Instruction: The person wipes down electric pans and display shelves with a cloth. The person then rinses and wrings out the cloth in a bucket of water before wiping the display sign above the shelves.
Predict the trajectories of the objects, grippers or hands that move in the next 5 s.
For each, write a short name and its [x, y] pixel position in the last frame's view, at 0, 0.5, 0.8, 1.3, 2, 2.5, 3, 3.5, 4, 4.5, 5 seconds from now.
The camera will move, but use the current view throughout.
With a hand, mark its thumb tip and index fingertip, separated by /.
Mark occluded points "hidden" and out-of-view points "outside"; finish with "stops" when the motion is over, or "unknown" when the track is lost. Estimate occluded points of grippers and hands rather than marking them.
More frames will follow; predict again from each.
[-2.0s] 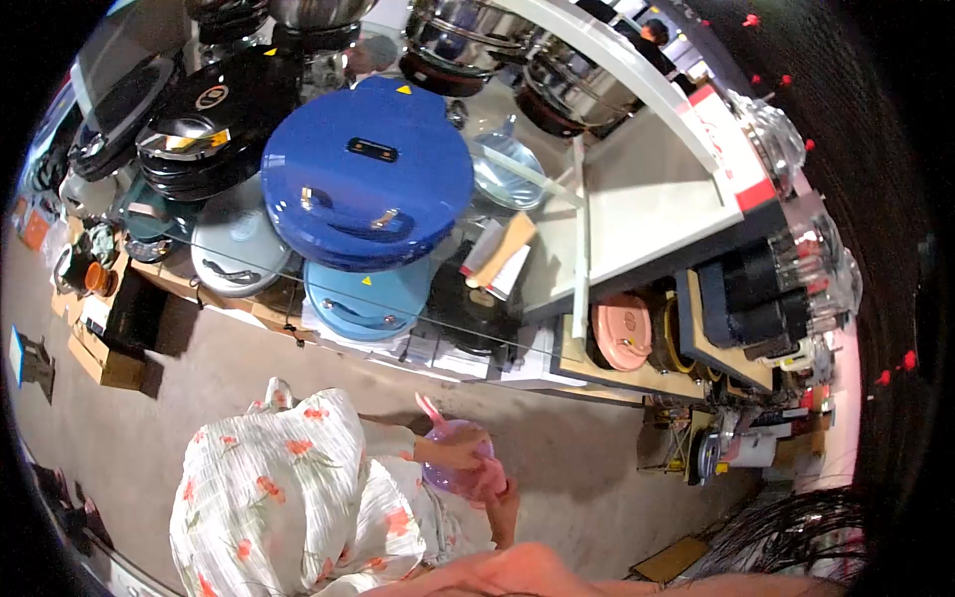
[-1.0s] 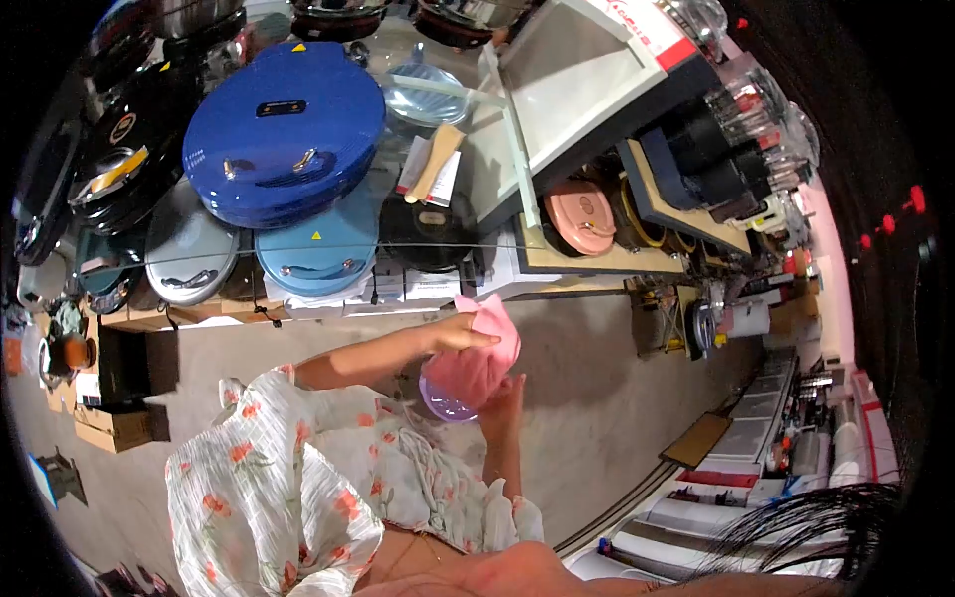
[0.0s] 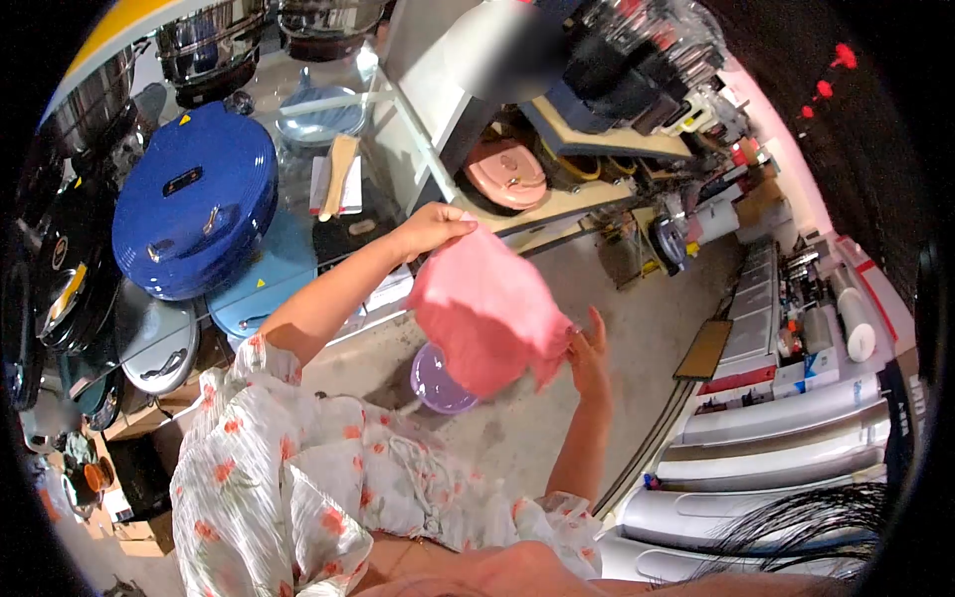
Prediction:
pink cleaning cloth: [485, 313] [478, 283] [366, 343] [118, 380] [113, 387] [90, 344] hidden hidden outside hidden hidden
left hand: [470, 228]/[471, 235] [442, 202]/[448, 213] [303, 293]/[305, 295] [80, 480]/[55, 389] [87, 461]/[76, 442] [62, 419]/[62, 418] unknown
right hand: [581, 327]/[596, 310] [582, 317]/[576, 311] [488, 356]/[488, 348] [288, 216]/[240, 225] [148, 331]/[142, 316] [128, 275]/[130, 249] unknown

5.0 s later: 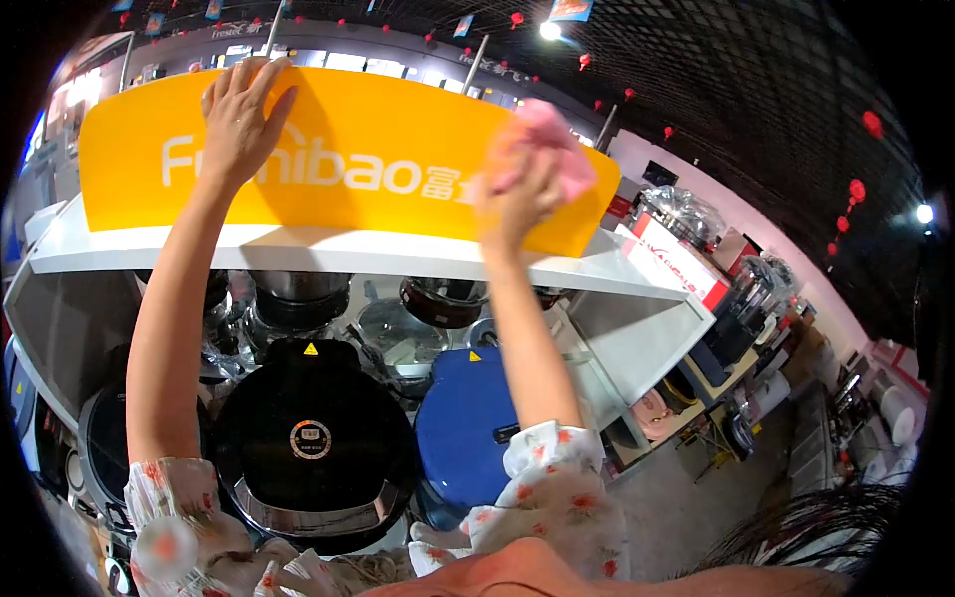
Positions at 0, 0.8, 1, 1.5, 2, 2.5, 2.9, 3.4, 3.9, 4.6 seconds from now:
pink cleaning cloth: [537, 152] [601, 179] [595, 216] [606, 221] [587, 288] [431, 254] [556, 260] [432, 150] [143, 126] [269, 175]
left hand: [284, 90]/[283, 60] [285, 84]/[280, 59] [284, 86]/[278, 60] [283, 87]/[278, 58] [282, 88]/[279, 57] [280, 89]/[280, 59] [276, 93]/[279, 61] [161, 89]/[151, 61] [83, 158]/[89, 151] [81, 158]/[76, 146]
right hand: [486, 174]/[529, 145] [572, 181]/[605, 170] [585, 189]/[594, 195] [602, 200]/[617, 203] [574, 248]/[583, 250] [402, 241]/[417, 231] [543, 219]/[550, 218] [417, 158]/[444, 126] [129, 166]/[128, 127] [256, 222]/[253, 178]

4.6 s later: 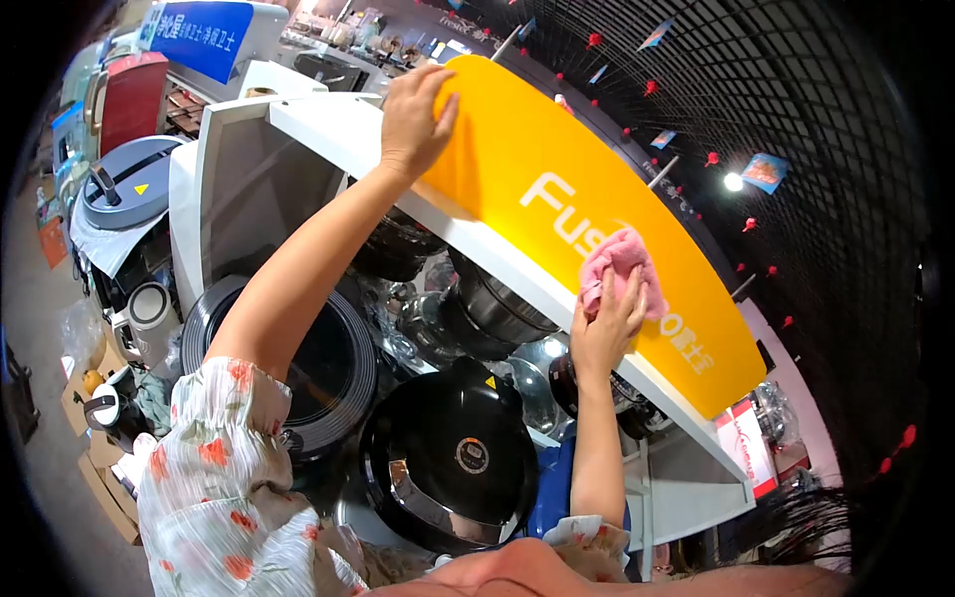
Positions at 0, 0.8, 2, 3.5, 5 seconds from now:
pink cleaning cloth: [621, 278] [436, 99] [367, 138] [395, 82] [654, 190]
left hand: [458, 93]/[453, 74] [400, 83]/[417, 121] [372, 119]/[374, 93] [418, 48]/[425, 49] [550, 104]/[525, 98]
right hand: [585, 296]/[608, 269] [409, 133]/[423, 97] [475, 126]/[473, 138] [637, 135]/[636, 132] [670, 200]/[670, 192]

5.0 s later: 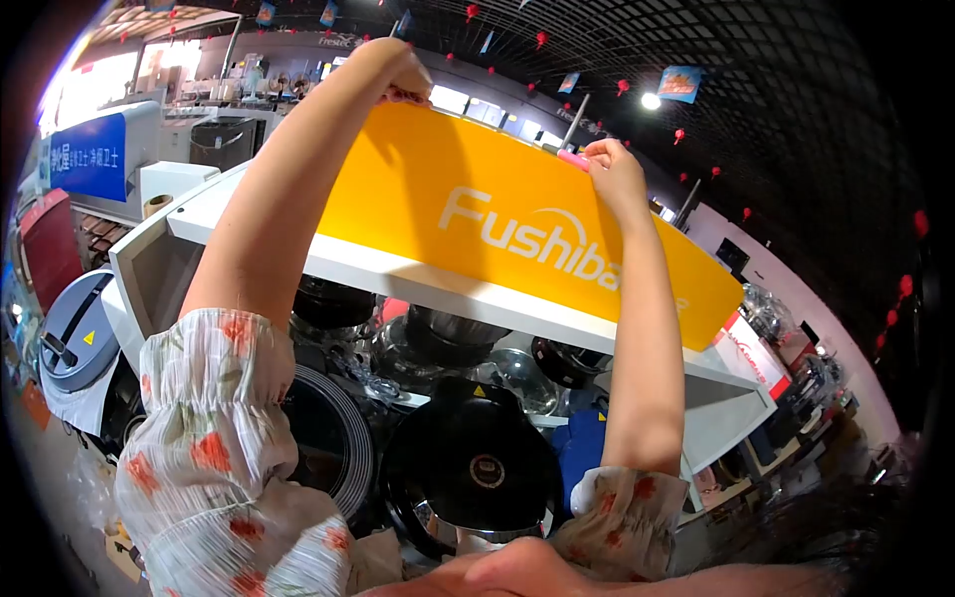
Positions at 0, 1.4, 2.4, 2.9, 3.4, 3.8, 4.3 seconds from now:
pink cleaning cloth: [571, 158] [548, 116] [495, 121] [732, 261] [705, 245] [721, 338] [719, 341]
left hand: [435, 108]/[406, 113] [536, 115]/[555, 93] [447, 103]/[437, 102] [478, 106]/[460, 107] [529, 124]/[498, 125] [533, 124]/[493, 117] [508, 143]/[480, 109]
right hand: [591, 162]/[590, 153] [538, 96]/[564, 94] [497, 124]/[499, 143] [667, 224]/[667, 227] [703, 242]/[690, 244] [740, 302]/[721, 298] [722, 311]/[726, 307]

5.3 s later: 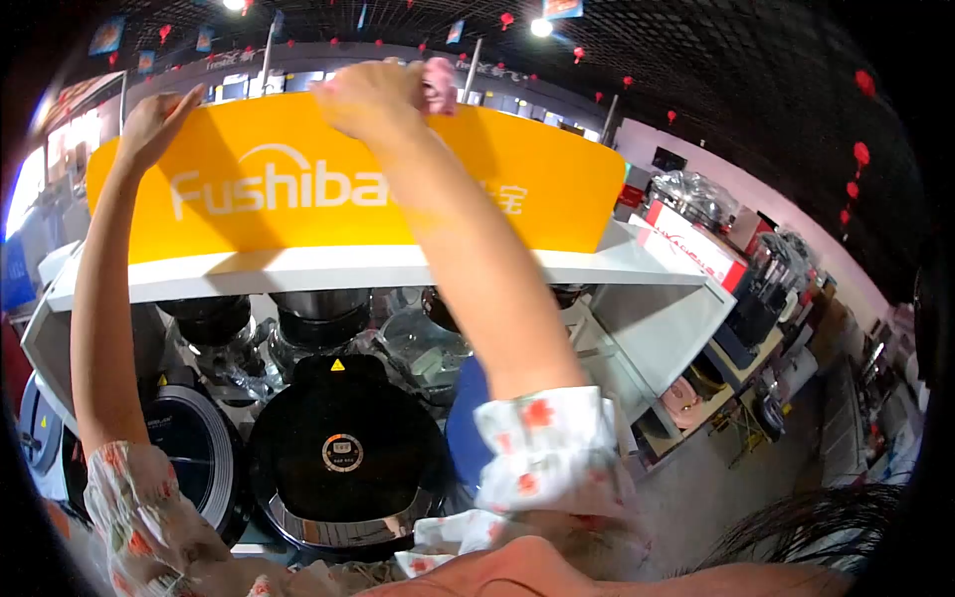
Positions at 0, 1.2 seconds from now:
pink cleaning cloth: [436, 87] [630, 255]
right hand: [332, 88]/[354, 91] [652, 230]/[643, 220]

